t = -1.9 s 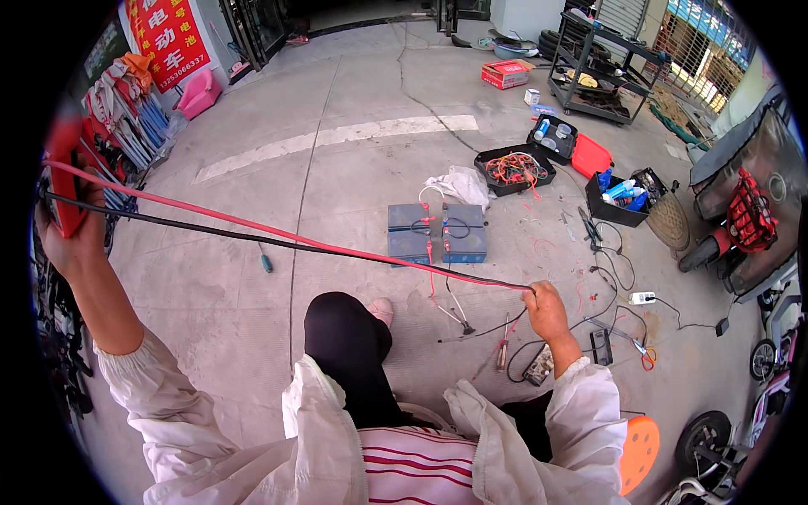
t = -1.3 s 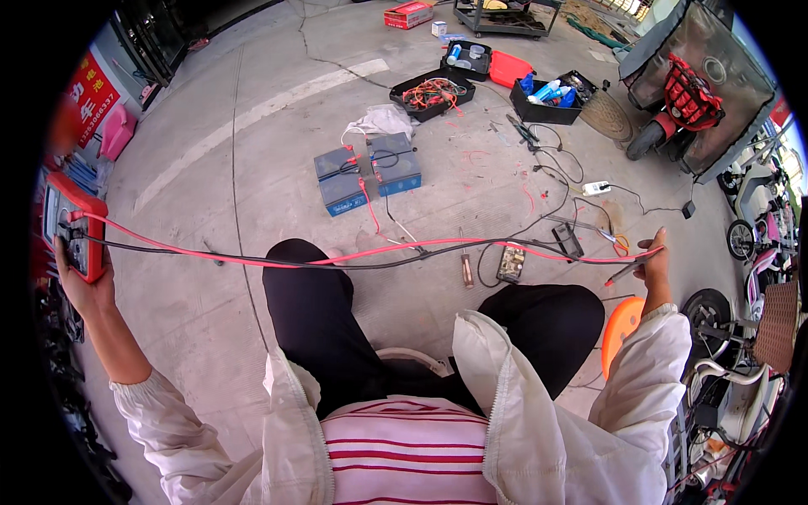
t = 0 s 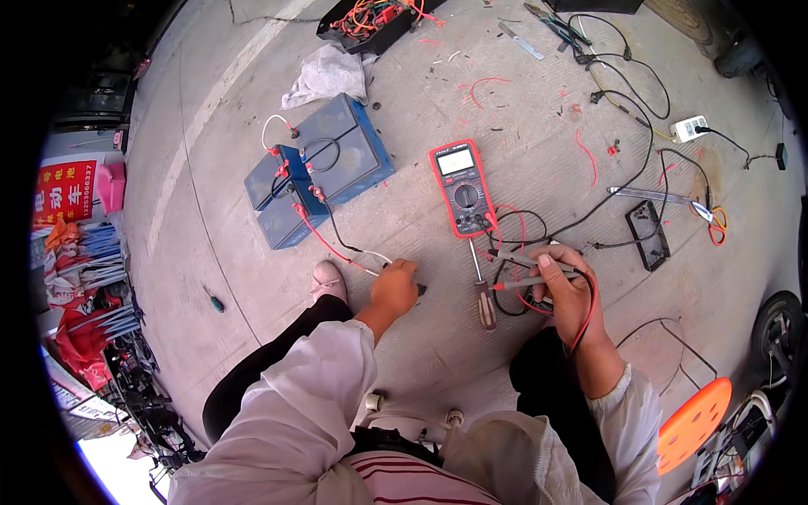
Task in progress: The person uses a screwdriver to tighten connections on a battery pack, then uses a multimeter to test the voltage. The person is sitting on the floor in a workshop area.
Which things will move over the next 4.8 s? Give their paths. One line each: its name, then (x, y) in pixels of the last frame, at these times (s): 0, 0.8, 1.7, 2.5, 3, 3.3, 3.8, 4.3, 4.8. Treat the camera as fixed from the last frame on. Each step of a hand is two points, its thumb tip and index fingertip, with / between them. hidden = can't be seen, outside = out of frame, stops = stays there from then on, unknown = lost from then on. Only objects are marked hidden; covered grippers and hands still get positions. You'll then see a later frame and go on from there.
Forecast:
red and black test probes with leads: (533, 270) (544, 277) (549, 286) (527, 296) (476, 302) (431, 309) (421, 293) (414, 298) (415, 299)
black battery cable socket: (418, 288) hidden hidden hidden (378, 292) (362, 288) (370, 277) (374, 282) (376, 283)
left hand: (413, 274)/(414, 263) (468, 203)/(455, 196) (467, 198)/(457, 197) (411, 293)/(417, 286) (370, 299)/(390, 271) (359, 297)/(374, 265) (367, 290)/(380, 262) (369, 295)/(382, 265) (369, 297)/(382, 269)
right hand: (546, 254)/(532, 259) (557, 259)/(543, 266) (564, 268)/(546, 271) (544, 271)/(527, 284) (504, 285)/(475, 288) (427, 307)/(427, 310) (417, 287)/(412, 285) (407, 293)/(402, 288) (405, 294)/(402, 293)

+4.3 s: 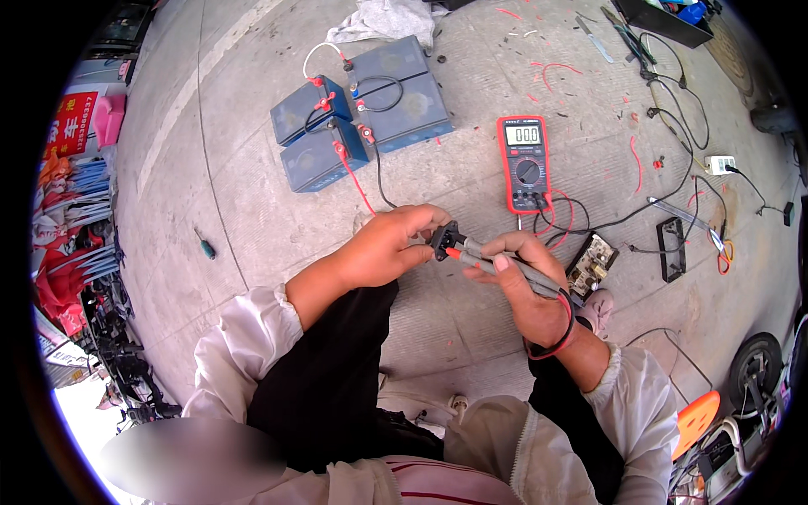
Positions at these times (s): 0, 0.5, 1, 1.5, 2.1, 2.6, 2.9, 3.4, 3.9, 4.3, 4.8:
red and black test probes with leads: (502, 265) (503, 267) (506, 267) (492, 274) (491, 276) (493, 285) stops
left hand: (425, 255)/(447, 222) (424, 257)/(446, 227) (423, 254)/(446, 220) (422, 254)/(451, 213) (432, 263)/(455, 213) (439, 264)/(456, 218) (437, 266)/(455, 221) stops
right hand: (498, 258)/(487, 251) (494, 259)/(486, 258) (498, 263)/(489, 256) (480, 284)/(477, 269) (477, 287)/(475, 271) (464, 293)/(477, 268) (462, 294)/(475, 266) (463, 294)/(471, 268) stops

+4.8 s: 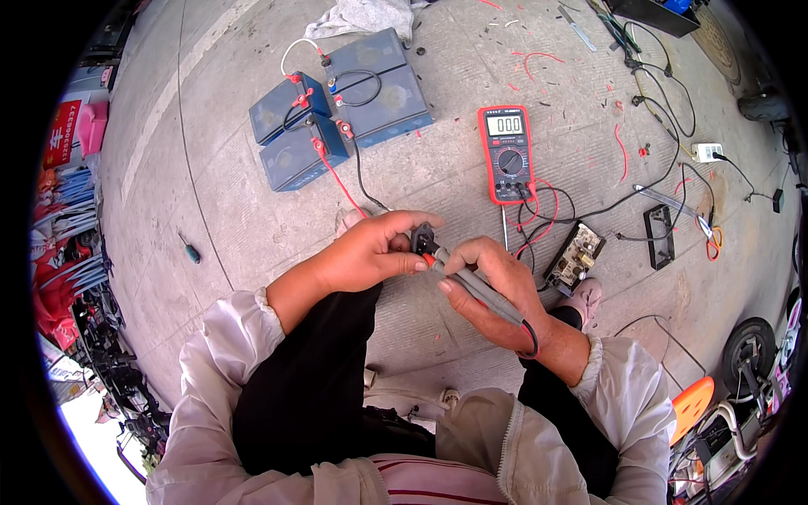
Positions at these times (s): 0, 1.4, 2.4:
red and black test probes with leads: (475, 283) (463, 293) (388, 260)
black battery cable socket: (423, 239) (452, 223) (452, 223)
left hand: (422, 266)/(439, 223) (369, 222)/(369, 222) (368, 217)/(377, 226)
right hand: (444, 288)/(454, 267) (455, 301)/(446, 278) (385, 266)/(382, 248)

